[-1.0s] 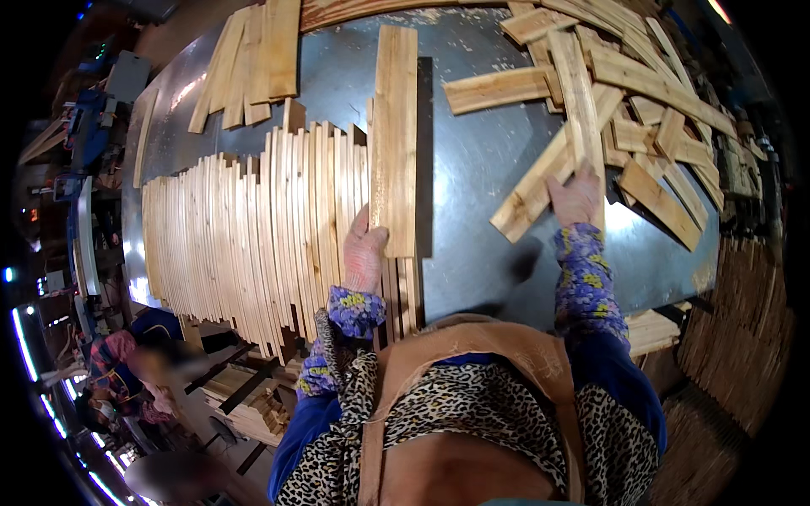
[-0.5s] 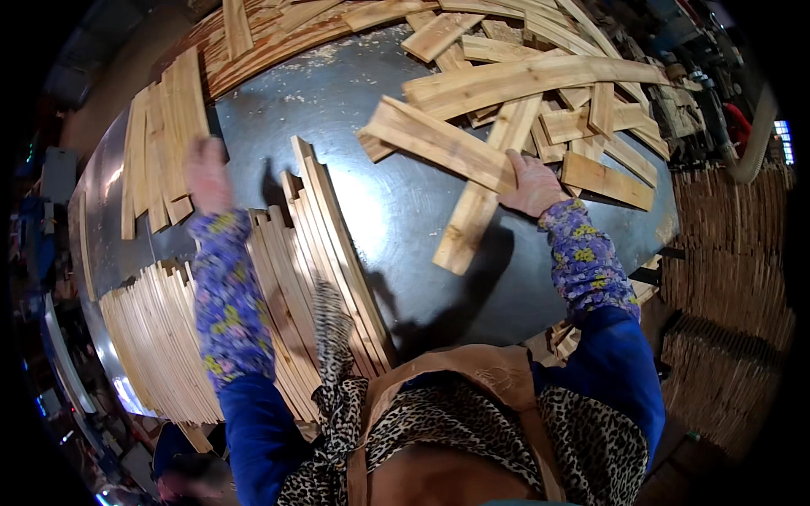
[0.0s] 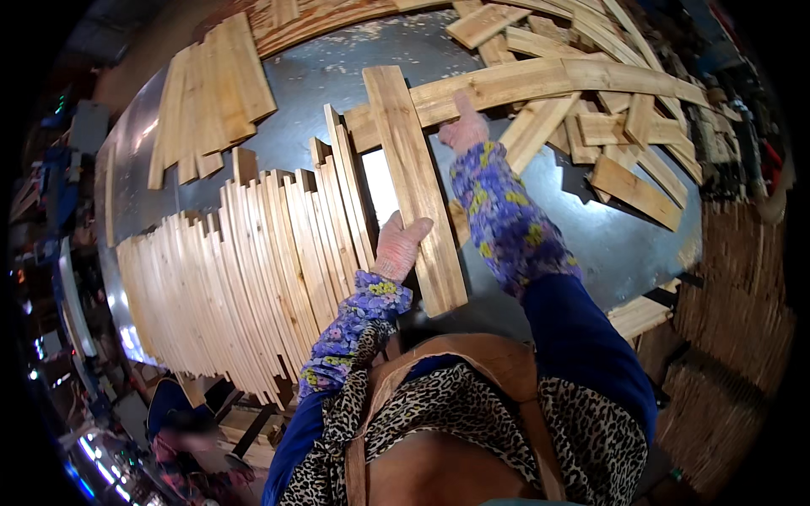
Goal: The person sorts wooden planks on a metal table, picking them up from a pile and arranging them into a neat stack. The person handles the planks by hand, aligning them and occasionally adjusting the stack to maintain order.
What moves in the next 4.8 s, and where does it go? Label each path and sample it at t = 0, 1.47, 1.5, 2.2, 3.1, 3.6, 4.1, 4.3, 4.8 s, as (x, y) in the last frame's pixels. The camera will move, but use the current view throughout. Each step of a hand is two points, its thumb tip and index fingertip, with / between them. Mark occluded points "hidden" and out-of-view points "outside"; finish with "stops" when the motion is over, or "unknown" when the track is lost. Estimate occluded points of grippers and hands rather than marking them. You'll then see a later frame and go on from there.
medium pale wooden plank: (414, 190) (364, 202) (362, 202) hidden hidden hidden hidden hidden hidden
long wide wooden plank: (538, 80) (503, 32) stops
long knotty wooden plank: (521, 142) (521, 142) (521, 142) (471, 218) (394, 256) hidden hidden hidden hidden
bundle of edge-stacked wooden planks: (291, 259) (291, 259) (291, 259) (291, 259) (291, 259) (336, 298) (338, 289) (324, 273) (298, 257)
left hand: (427, 223)/(421, 216) (433, 283)/(411, 253) (431, 282)/(409, 252) (411, 286)/(391, 255) (421, 306)/(407, 282) (273, 383)/(274, 396) (326, 375)/(338, 374) (270, 305)/(279, 296) (239, 284)/(256, 266)
right hand: (457, 96)/(448, 108) (399, 269)/(395, 258) (400, 271)/(396, 260) (427, 265)/(426, 249) (402, 184)/(412, 174) (384, 193)/(394, 182) (420, 153)/(420, 162) (400, 149)/(398, 161) (402, 124)/(377, 136)

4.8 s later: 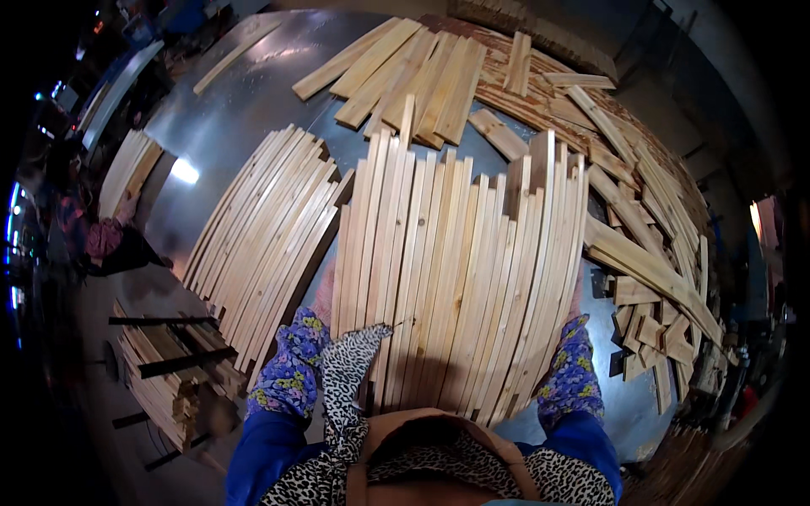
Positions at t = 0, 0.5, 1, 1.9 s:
bundle of edge-stacked wooden planks: (456, 285) (503, 198) (381, 405) (379, 360)
left hand: (341, 249)/(369, 248) (286, 144)/(319, 128) (267, 324)/(295, 309) (291, 318)/(307, 301)
right hand: (586, 252)/(554, 241) (693, 262)/(660, 213) (572, 385)/(537, 363) (481, 385)/(495, 361)

